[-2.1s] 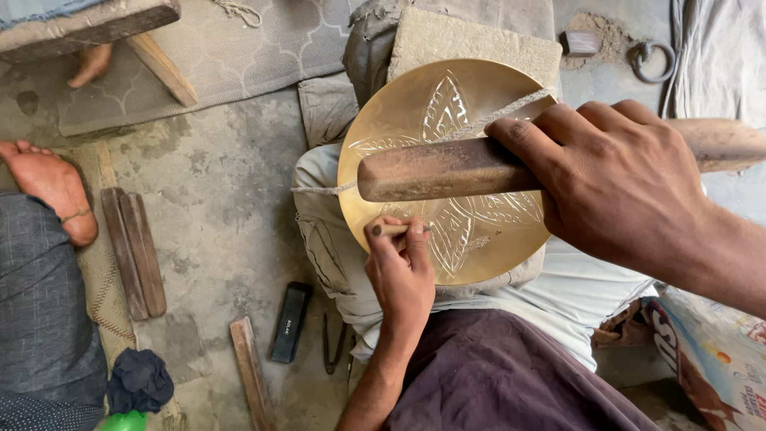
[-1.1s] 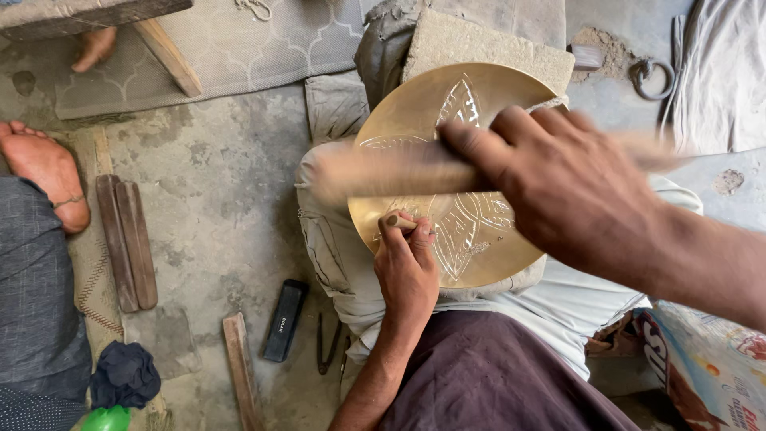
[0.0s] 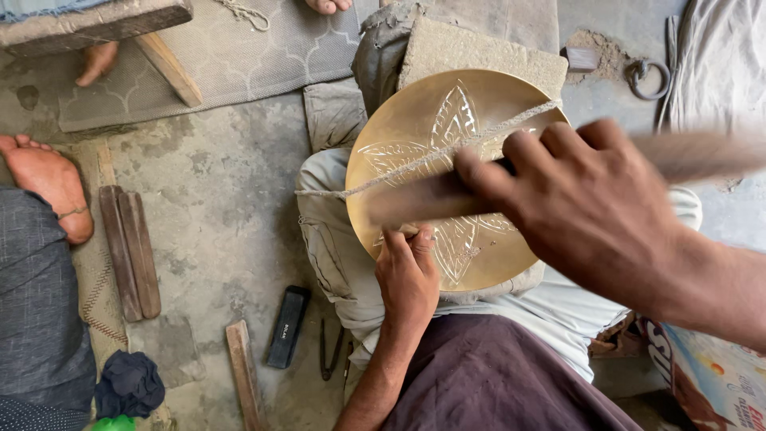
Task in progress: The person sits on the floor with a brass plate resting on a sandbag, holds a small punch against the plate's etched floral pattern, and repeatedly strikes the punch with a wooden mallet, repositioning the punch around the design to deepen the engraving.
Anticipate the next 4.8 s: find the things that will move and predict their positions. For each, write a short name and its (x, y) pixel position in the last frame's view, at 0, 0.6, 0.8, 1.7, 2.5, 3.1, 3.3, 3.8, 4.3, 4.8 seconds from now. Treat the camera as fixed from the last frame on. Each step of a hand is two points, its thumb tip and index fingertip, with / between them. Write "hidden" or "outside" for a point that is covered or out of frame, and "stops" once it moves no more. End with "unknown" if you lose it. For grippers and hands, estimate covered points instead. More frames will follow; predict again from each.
long wooden mallet stick: (569, 177) (517, 186) (580, 177) (576, 187) (561, 172) (561, 170) (572, 168) (557, 178) (554, 178) (543, 170)
right hand: (508, 185)/(463, 154) (516, 186)/(477, 159) (511, 182)/(475, 153) (528, 198)/(492, 159) (503, 184)/(472, 149) (519, 185)/(473, 149) (516, 181)/(468, 146) (514, 189)/(479, 158) (523, 184)/(481, 146) (504, 176)/(462, 153)

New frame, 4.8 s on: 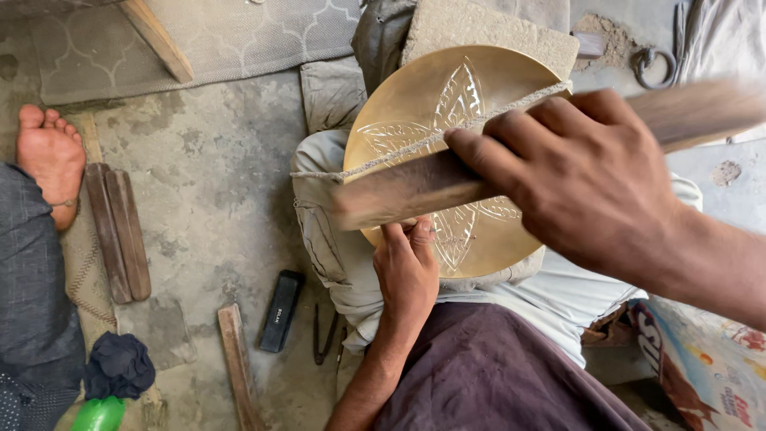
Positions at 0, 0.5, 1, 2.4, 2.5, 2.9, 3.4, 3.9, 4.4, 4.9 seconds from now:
long wooden mallet stick: (548, 156) (498, 163) (559, 158) (529, 163) (580, 163) (602, 176) (642, 252) (636, 239) (691, 177) (528, 166)
small engraving punch: (407, 223) (407, 220) (408, 221) (410, 222) (412, 225) (395, 216) (372, 185) (363, 245) (425, 199) (428, 205)
left hand: (427, 216)/(417, 221) (428, 219)/(418, 220) (429, 220)/(416, 220) (432, 222)/(418, 221) (432, 223)/(417, 222) (419, 227)/(408, 224) (395, 188)/(373, 178) (382, 245)/(370, 241) (443, 213)/(426, 205) (444, 220)/(433, 200)
right hand: (508, 161)/(465, 135) (507, 162)/(473, 118) (520, 162)/(486, 131) (530, 168)/(497, 133) (535, 169)/(499, 136) (614, 208)/(623, 150) (611, 260)/(633, 237) (606, 247)/(624, 232) (632, 215)/(662, 180) (559, 185)/(534, 140)

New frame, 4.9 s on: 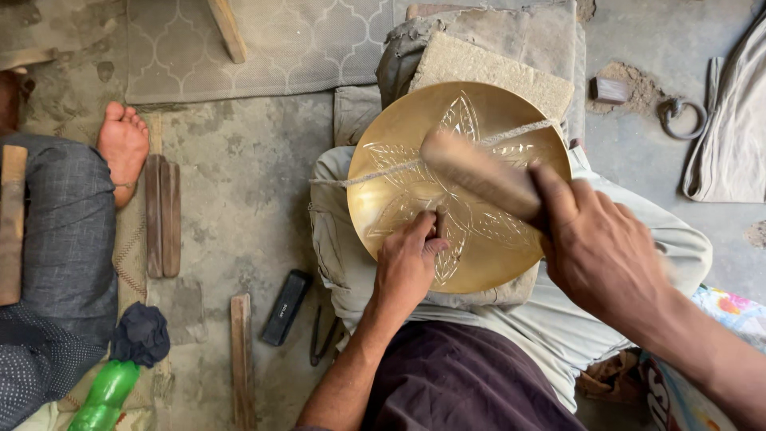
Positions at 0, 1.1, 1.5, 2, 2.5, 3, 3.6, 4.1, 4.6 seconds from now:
long wooden mallet stick: (527, 198) (477, 179) (513, 178) (502, 180) (504, 175) (501, 181) (561, 169) (516, 180) (465, 176)
small engraving punch: (432, 224) (408, 240) (409, 240) (410, 240) (411, 239) (411, 239) (413, 246) (407, 246) (406, 247)
left hand: (446, 241)/(437, 220) (433, 244)/(417, 242) (434, 245)/(419, 243) (434, 247)/(421, 246) (433, 246)/(419, 243) (432, 244)/(419, 242) (432, 246)/(418, 245) (431, 248)/(416, 250) (432, 252)/(417, 258)
right hand: (555, 218)/(535, 173) (497, 184)/(474, 144) (486, 186)/(455, 154) (485, 181)/(456, 150) (495, 180)/(459, 142) (491, 184)/(469, 153) (494, 186)/(482, 160) (504, 181)/(469, 151) (483, 185)/(452, 149)

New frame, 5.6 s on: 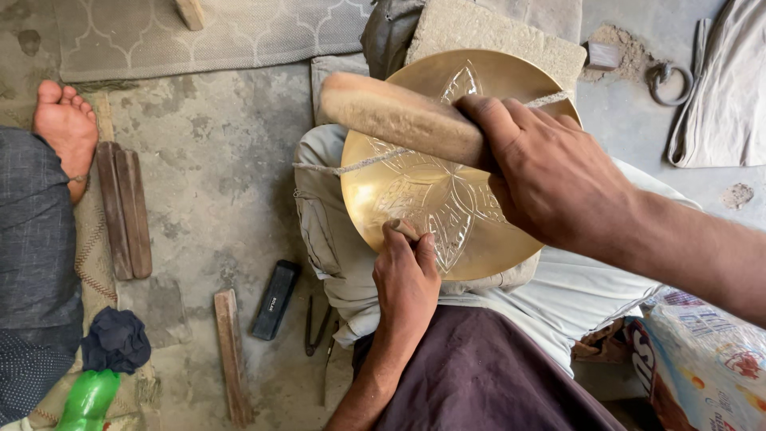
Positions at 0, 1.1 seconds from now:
long wooden mallet stick: (461, 141) (537, 146)

